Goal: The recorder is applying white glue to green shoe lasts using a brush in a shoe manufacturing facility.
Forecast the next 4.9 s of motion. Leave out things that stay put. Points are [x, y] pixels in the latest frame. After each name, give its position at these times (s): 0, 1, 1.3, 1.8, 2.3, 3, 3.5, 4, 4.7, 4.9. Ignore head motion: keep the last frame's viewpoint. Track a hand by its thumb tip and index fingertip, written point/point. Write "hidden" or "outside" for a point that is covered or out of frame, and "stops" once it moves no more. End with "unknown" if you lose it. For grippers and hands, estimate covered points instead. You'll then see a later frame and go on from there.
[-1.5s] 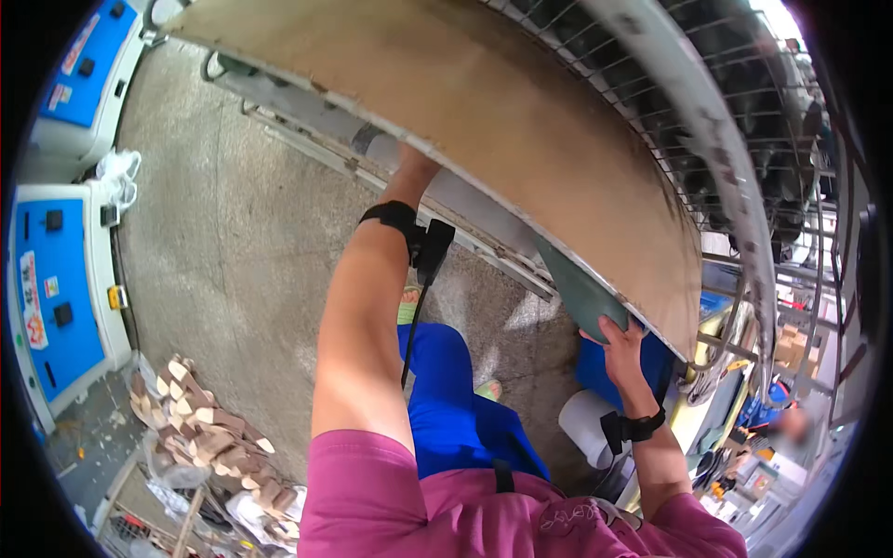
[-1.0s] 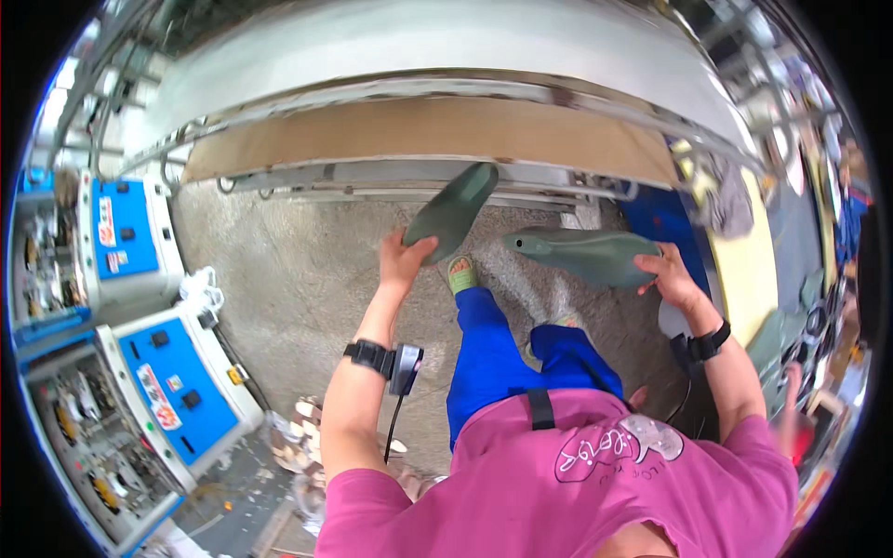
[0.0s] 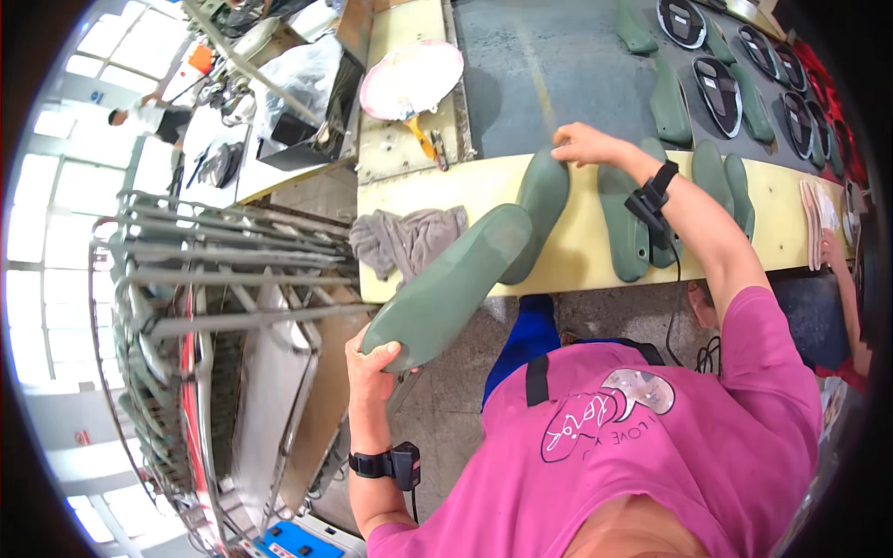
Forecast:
yellow-handled glue brush: [417, 133] [417, 133] [417, 133] [417, 133] [415, 134] [652, 88] [705, 124] [669, 163] [670, 136] [679, 147]
green shoe last: [449, 286] [469, 214] [470, 206] stops
green shoe last: [622, 220] [622, 220] [622, 220] [607, 205] [588, 249] [588, 199] [667, 189] [587, 109] [577, 47] [555, 17]
left hand: [396, 342]/[400, 317] [463, 218]/[438, 187] [465, 228]/[451, 201] [609, 221]/[596, 182] [618, 226]/[594, 195] [594, 213]/[567, 189] [640, 200]/[623, 171] [576, 110]/[562, 108] [586, 124]/[570, 78] [568, 69]/[556, 42]
right hand: [551, 155]/[554, 146] [539, 230]/[540, 217] [654, 207]/[659, 175] [658, 152]/[652, 136] [429, 147]/[413, 145] [645, 99]/[643, 95] [695, 124]/[685, 128] [658, 191]/[662, 175] [665, 168]/[668, 152] [673, 178]/[675, 163]

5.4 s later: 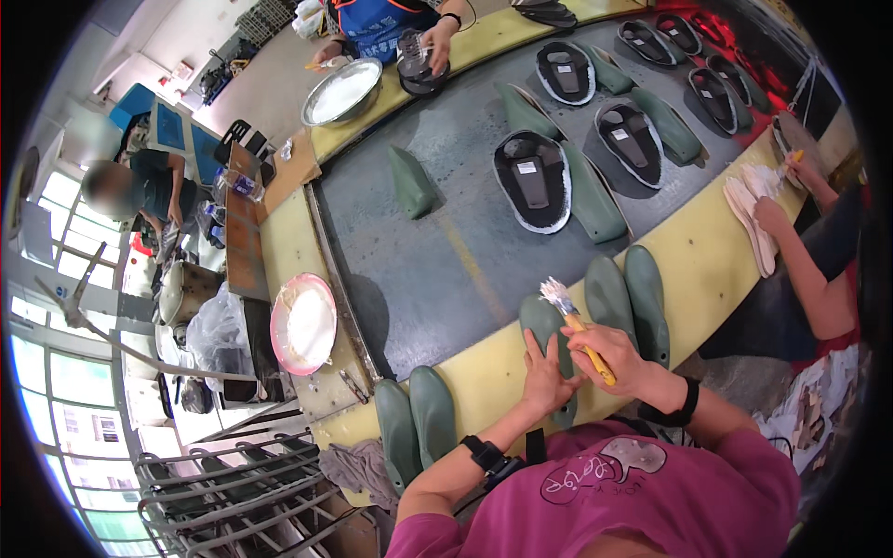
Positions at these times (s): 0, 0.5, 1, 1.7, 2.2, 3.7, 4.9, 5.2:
yellow-handled glue brush: [578, 332] [630, 373] [601, 329] [582, 338] [608, 345] [518, 475] outside outside
green shoe last: [548, 349] [522, 367] [529, 388] [476, 256] [492, 268] stops
left hand: [574, 368]/[547, 332] [526, 361]/[498, 338] [524, 393]/[529, 357] [478, 244]/[467, 239] [447, 301]/[435, 290] [496, 428]/[477, 414] outside [392, 557]/outside
right hand: [575, 356]/[575, 343] [608, 359]/[606, 349] [581, 318]/[574, 318] [581, 351]/[575, 347] [600, 349]/[595, 343] [542, 433]/[539, 430] [441, 552]/[443, 549] outside/[442, 557]

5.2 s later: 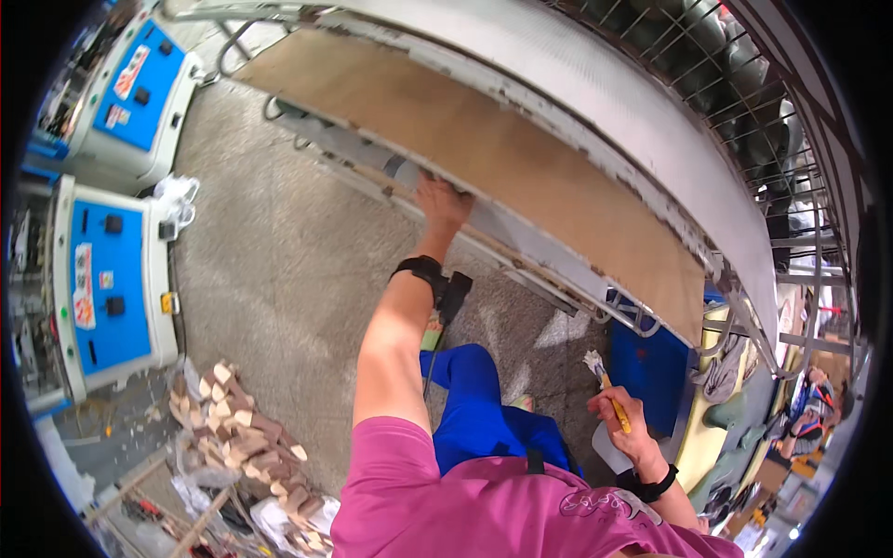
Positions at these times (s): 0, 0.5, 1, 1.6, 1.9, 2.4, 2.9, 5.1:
yellow-handled glue brush: [608, 391] [598, 395] [638, 429] [679, 527] [669, 537] [682, 510] [645, 446] [677, 512]
green shoe last: [726, 414] [726, 414] [726, 414] [726, 414] [726, 414] [714, 420] hidden [704, 466]
green shoe last: hidden hidden [573, 382] [723, 494] [724, 493] [718, 506] stops
left hand: [470, 191]/[446, 156] [461, 209]/[443, 174] [504, 401]/[504, 366] [673, 476]/[695, 455] [680, 481]/[696, 479] [682, 439]/[698, 412] [536, 333]/[539, 315] [681, 421]/[668, 436]
right hand: [600, 400]/[598, 398] [588, 407]/[589, 401] [625, 439]/[628, 438] [671, 526]/[678, 522] [662, 537]/[666, 533] [674, 515]/[676, 507] [636, 456]/[634, 449] [663, 518]/[669, 512]

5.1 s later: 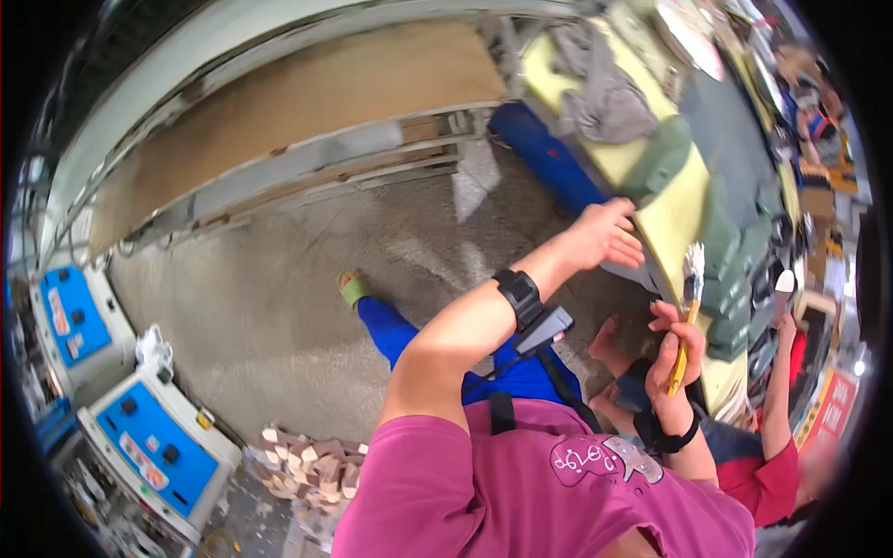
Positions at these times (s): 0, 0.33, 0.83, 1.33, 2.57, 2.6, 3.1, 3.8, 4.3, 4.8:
yellow-handled glue brush: [688, 318] [546, 277] [427, 243] [452, 227] [491, 273] [502, 279] [608, 358] [583, 301] [463, 250] [476, 246]
green shoe last: hidden hidden hidden hidden [350, 204] [364, 213] [676, 268] [725, 216] stops
left hand: [624, 194]/[631, 221] [422, 220]/[434, 218] [307, 209]/[309, 195] [223, 134]/[215, 125] [327, 228]/[336, 220] [336, 239]/[345, 230] [652, 267]/[639, 261] [457, 179]/[458, 177] [382, 88]/[379, 58] [364, 67]/[364, 45]
right hand: [671, 334]/[673, 322] [543, 296]/[541, 291] [431, 258]/[428, 256] [450, 241]/[447, 238] [481, 297]/[481, 289] [489, 302]/[491, 293] [595, 370]/[598, 367] [575, 306]/[577, 301] [452, 259]/[458, 251] [465, 249]/[468, 246]

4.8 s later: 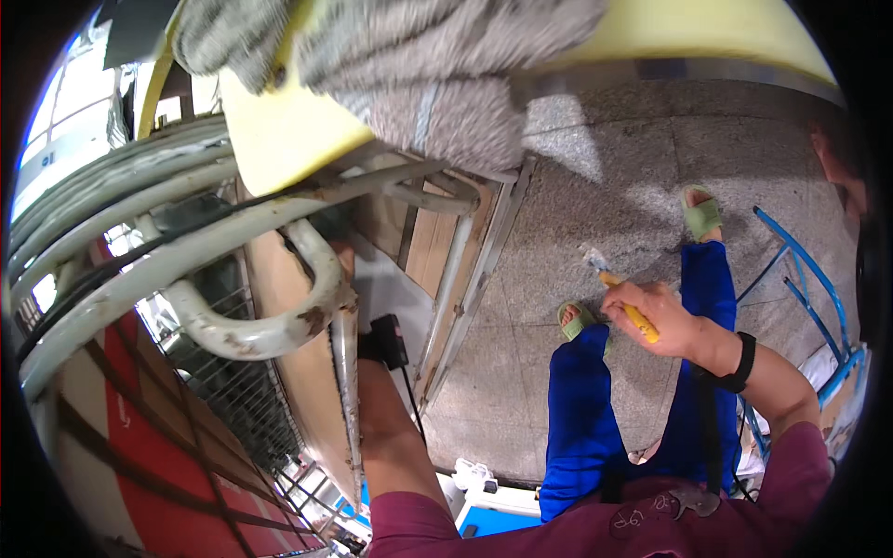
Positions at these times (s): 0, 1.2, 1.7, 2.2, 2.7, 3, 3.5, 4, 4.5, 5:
green shoe last: [332, 223] outside outside outside hidden hidden hidden hidden hidden hidden
left hand: [337, 247]/[311, 238] outside outside outside unknown

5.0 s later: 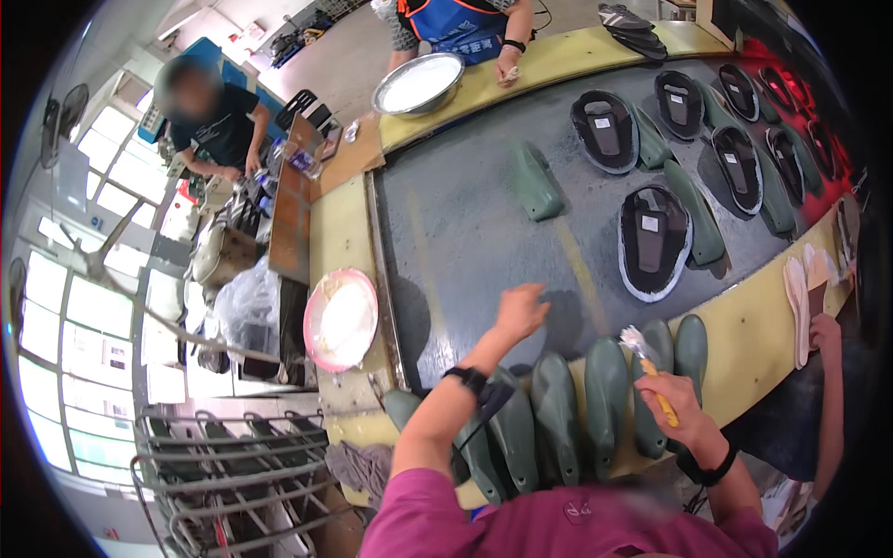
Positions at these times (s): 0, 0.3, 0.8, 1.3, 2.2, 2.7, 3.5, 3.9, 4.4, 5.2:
yellow-handled glue brush: [649, 372] [595, 405] [560, 432] [522, 431] [650, 369] [660, 384] [651, 377] [651, 374] [639, 387] [579, 383]
green shoe last: [407, 414] [420, 440] [413, 462] [420, 485] [589, 398] [611, 263] [614, 289] stops
green shoe last: [477, 453] [477, 453] [477, 453] [477, 453] [477, 453] [474, 443] [470, 431] [450, 444] [460, 443] [476, 436]
left hand: [545, 304]/[542, 287] [438, 424]/[417, 409] [418, 445]/[398, 432] [446, 450]/[440, 417] [541, 372]/[554, 349] [604, 251]/[580, 237] [493, 429]/[468, 408] [446, 443]/[429, 421] [466, 434]/[449, 414] [484, 440]/[475, 397]
right hand: [645, 393]/[645, 386] [594, 431]/[598, 422] [560, 456]/[561, 447] [517, 441]/[516, 436] [645, 370]/[639, 375] [653, 405]/[657, 395] [651, 389]/[649, 384] [650, 384]/[649, 379] [641, 394]/[639, 389] [572, 398]/[570, 394]

